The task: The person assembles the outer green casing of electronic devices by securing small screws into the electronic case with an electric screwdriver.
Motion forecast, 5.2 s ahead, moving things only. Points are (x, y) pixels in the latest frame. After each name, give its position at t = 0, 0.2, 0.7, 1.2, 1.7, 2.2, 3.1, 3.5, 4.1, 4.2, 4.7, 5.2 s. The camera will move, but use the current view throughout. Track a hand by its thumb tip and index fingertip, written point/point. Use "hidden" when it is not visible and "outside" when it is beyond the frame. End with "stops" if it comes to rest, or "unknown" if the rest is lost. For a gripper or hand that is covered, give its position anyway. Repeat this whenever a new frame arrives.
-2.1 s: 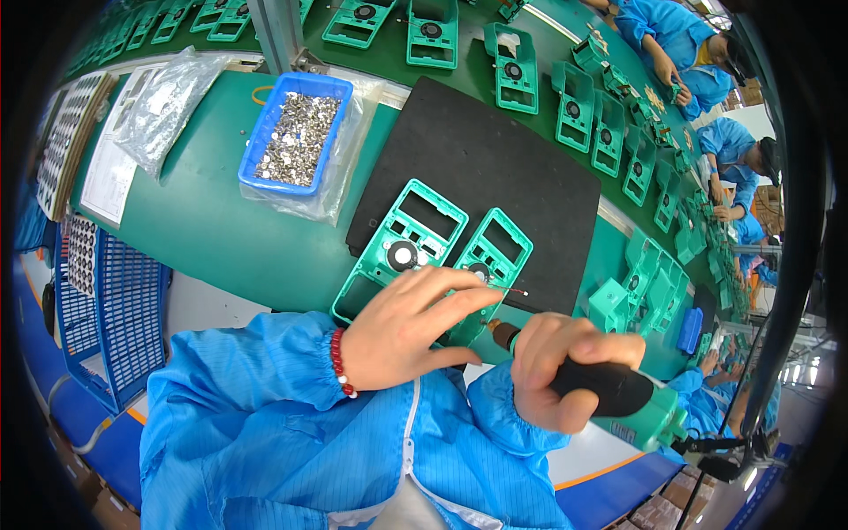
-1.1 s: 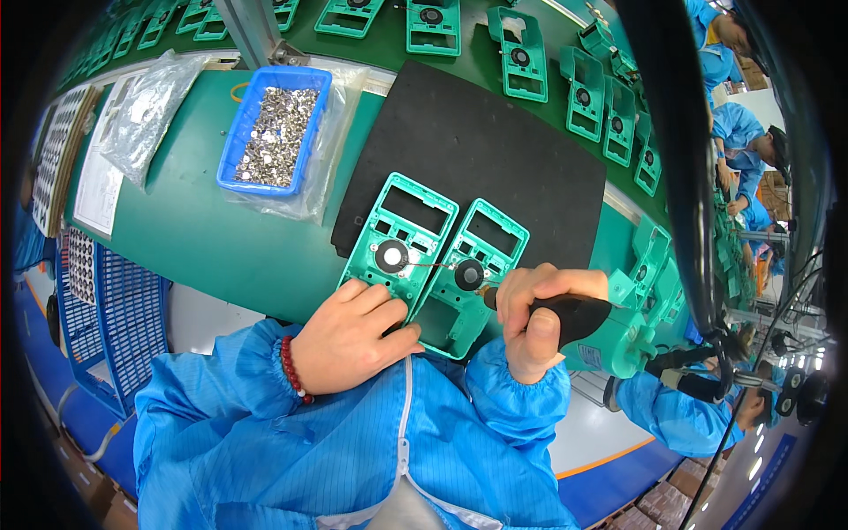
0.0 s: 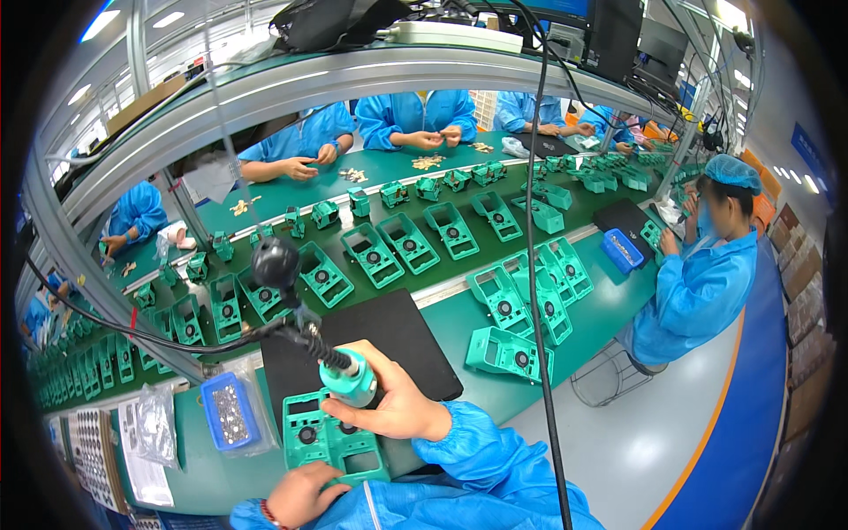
green and black electric screwdriver: (350, 382) (378, 334) (345, 333) (345, 333) (345, 333) (345, 333) (332, 409) (277, 386) (257, 433) (258, 434) (249, 430) (272, 412)
green plastic casing: (307, 431) (278, 413) (242, 304) (351, 224) (401, 246) stops
green plastic casing: (352, 440) (318, 407) (272, 308) (380, 222) (439, 233) stops
green plastic casing: (372, 256) (372, 256) (370, 260) (424, 215) (447, 369) (327, 418) (356, 429) stops
green plastic casing: (408, 244) (408, 244) (412, 246) (468, 206) (492, 341) (380, 414) stops
left hand: (348, 491)/(340, 479) (313, 474)/(300, 460) (258, 367)/(249, 358) (372, 257)/(363, 246) (380, 311)/(384, 291) (235, 419)/(233, 409) (229, 411)/(225, 411) (320, 451)/(317, 442) (331, 454)/(322, 442) (330, 454)/(322, 443) (333, 460)/(323, 445) (232, 421)/(229, 417)
right hand: (328, 408)/(326, 360) (368, 383)/(339, 328) (372, 238)/(390, 232) (435, 194)/(442, 192) (460, 362)/(454, 355) (368, 456)/(366, 454) (346, 458)/(402, 342) (270, 405)/(296, 336) (303, 481)/(285, 418) (304, 479)/(287, 416) (301, 491)/(276, 423) (282, 425)/(300, 401)

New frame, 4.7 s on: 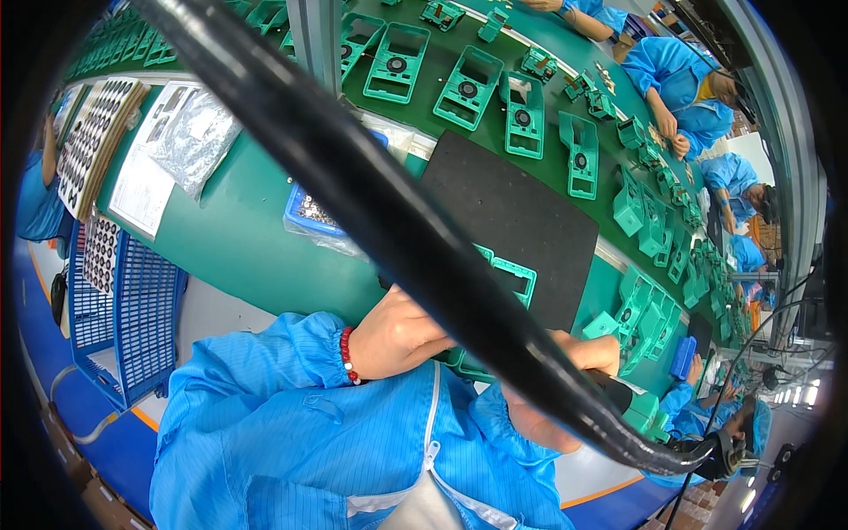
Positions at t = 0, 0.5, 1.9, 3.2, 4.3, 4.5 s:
green and black electric screwdriver: (612, 397) (549, 321) (530, 296) (499, 365) (484, 297) (473, 285)
left hand: (457, 346)/(469, 328) (333, 192)/(333, 184) (438, 350)/(445, 334) (416, 322)/(428, 309) (331, 170)/(322, 166) (378, 271)/(374, 263)
right hand: (553, 460)/(567, 354) (525, 331)/(522, 289) (492, 300)/(500, 263) (487, 436)/(482, 343) (473, 315)/(475, 275) (457, 305)/(466, 270)

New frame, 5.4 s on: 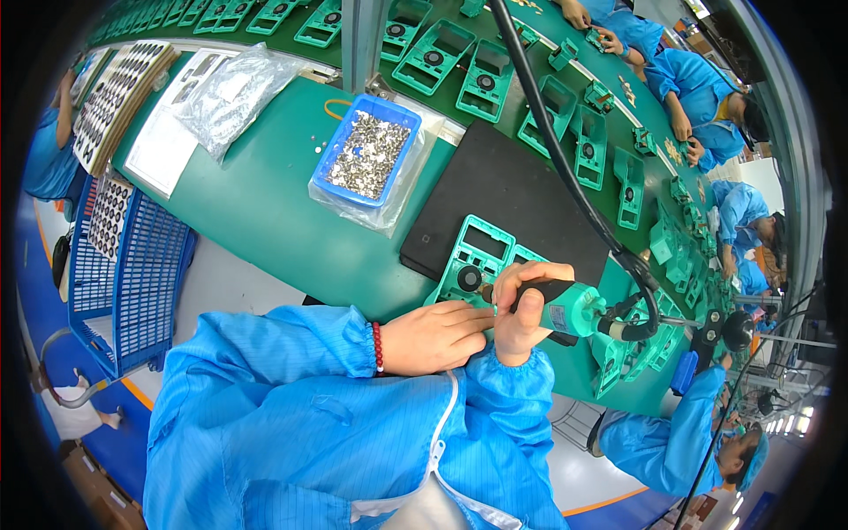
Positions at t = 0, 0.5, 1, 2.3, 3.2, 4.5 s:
green and black electric screwdriver: (556, 305) (558, 292) (587, 360) (556, 323) (533, 278) (525, 269)
left hand: (468, 355)/(480, 339) (470, 345)/(481, 329) (466, 321)/(467, 306) (442, 318)/(444, 295) (371, 166)/(374, 152) (394, 231)/(402, 220)
right hand: (522, 298)/(534, 270) (545, 305)/(537, 262) (597, 412)/(569, 327) (552, 397)/(526, 296) (530, 317)/(513, 254) (494, 285)/(492, 244)

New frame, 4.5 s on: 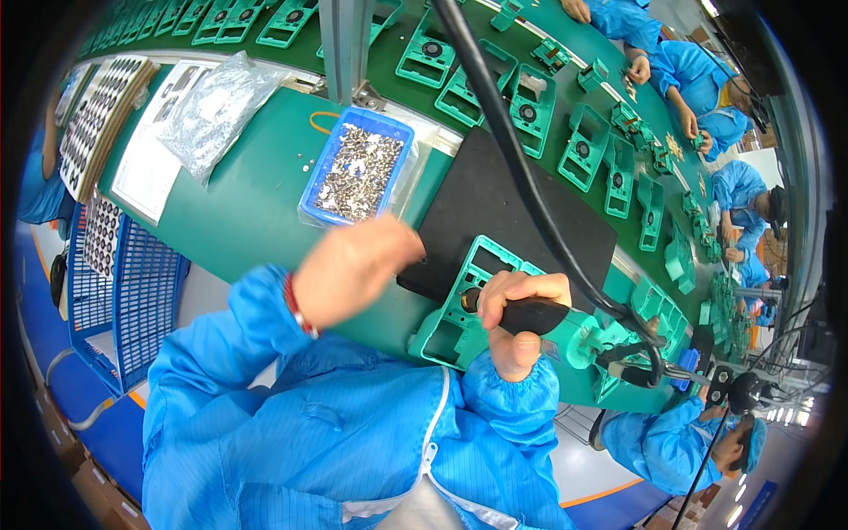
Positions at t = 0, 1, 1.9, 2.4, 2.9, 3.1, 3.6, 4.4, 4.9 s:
green and black electric screwdriver: (550, 322) (599, 389) (620, 368) (589, 323) (574, 315) (570, 313) (583, 322) (597, 406) (611, 369)
left hand: (406, 265)/(415, 253) (459, 341)/(470, 333) (431, 243)/(439, 216) (330, 175)/(327, 170) (392, 211)/(396, 199) (429, 296)/(438, 287) (492, 359)/(508, 349) (493, 354)/(492, 341) (458, 259)/(470, 231)
right hand: (519, 346)/(514, 287) (564, 447)/(561, 357) (614, 394)/(592, 331) (579, 333)/(563, 288) (552, 321)/(543, 281) (517, 317)/(532, 285) (556, 326)/(551, 283) (590, 462)/(591, 384) (606, 399)/(600, 335)

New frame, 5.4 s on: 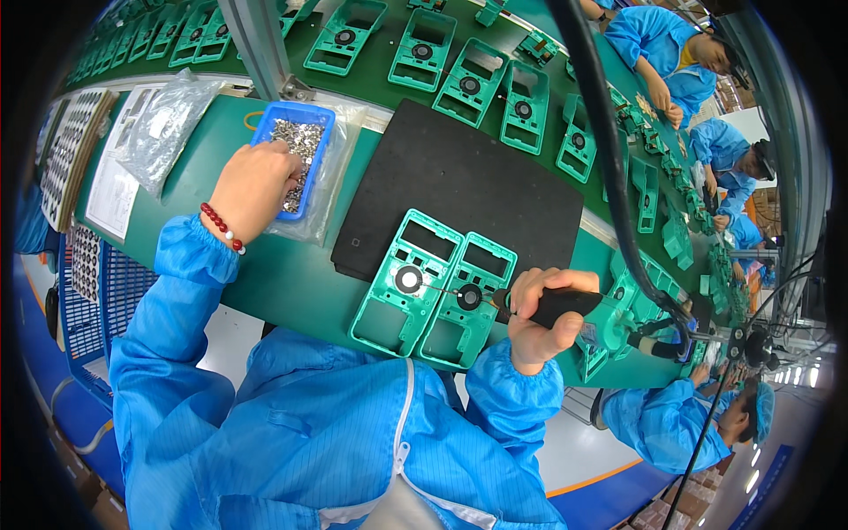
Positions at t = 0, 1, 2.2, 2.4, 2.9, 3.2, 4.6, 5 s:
green and black electric screwdriver: (576, 311) (569, 298) (546, 422) (562, 429) (548, 430) (559, 369) (519, 302) (535, 297)
left hand: (290, 179)/(288, 178) (455, 360)/(467, 346) (445, 354)/(443, 343) (444, 354)/(445, 341) (438, 355)/(445, 343) (406, 260)/(410, 230) (399, 320)/(397, 305) (424, 355)/(432, 342)
right hand: (579, 325)/(554, 278) (555, 319)/(536, 271) (552, 476)/(550, 386) (551, 487)/(552, 395) (538, 493)/(537, 398) (550, 407)/(543, 328) (494, 318)/(487, 277) (490, 298)/(494, 266)

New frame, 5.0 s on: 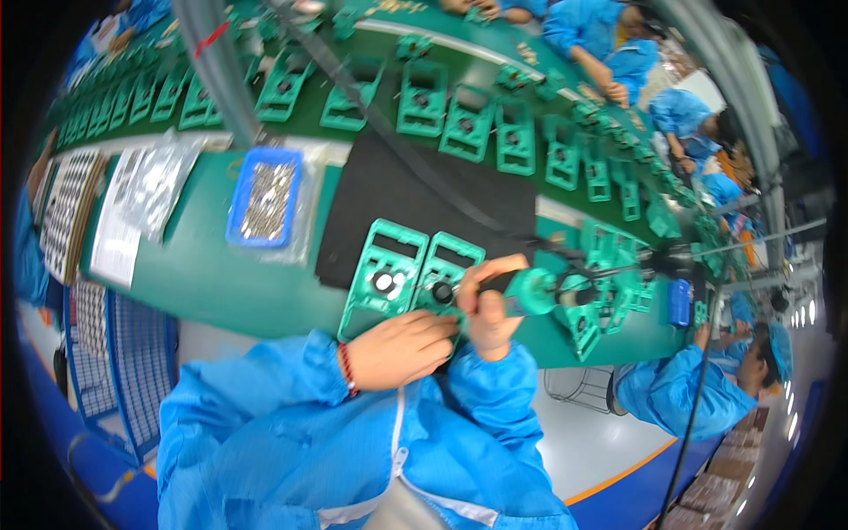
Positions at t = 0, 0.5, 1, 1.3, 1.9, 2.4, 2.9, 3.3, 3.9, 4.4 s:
green and black electric screwdriver: (523, 289) (529, 298) (456, 294) (442, 263) stops
green plastic casing: (383, 281) (383, 281) (383, 281) (383, 281) (388, 286) (384, 290) (476, 293) (472, 237) (467, 241) (596, 200)
green plastic casing: (443, 291) (443, 291) (443, 291) (440, 299) (439, 292) (426, 299) (504, 311) (497, 262) (490, 265) (607, 234)
green plastic casing: (466, 122) (466, 122) (466, 122) (466, 122) (466, 122) (466, 122) (466, 122) (466, 122) (509, 158) (488, 62)
green plastic casing: (515, 135) (515, 135) (515, 135) (515, 135) (515, 135) (515, 135) (515, 135) (515, 135) (561, 160) (537, 101)
left hand: (436, 366)/(441, 352) (408, 339)/(417, 327) (277, 209)/(280, 200) (272, 201)/(277, 192) (304, 203)/(300, 202) (293, 210)/(289, 206) (222, 186)/(226, 182) (445, 119)/(455, 117) (545, 139)/(548, 140) (509, 81)/(518, 72)
right hand: (483, 296)/(483, 271) (474, 301)/(498, 272) (525, 324)/(477, 248) (463, 296)/(468, 275) (390, 338)/(400, 326) (368, 362)/(389, 346) (437, 350)/(464, 349) (432, 303)/(455, 297) (446, 322)/(458, 312) (561, 251)/(573, 250)

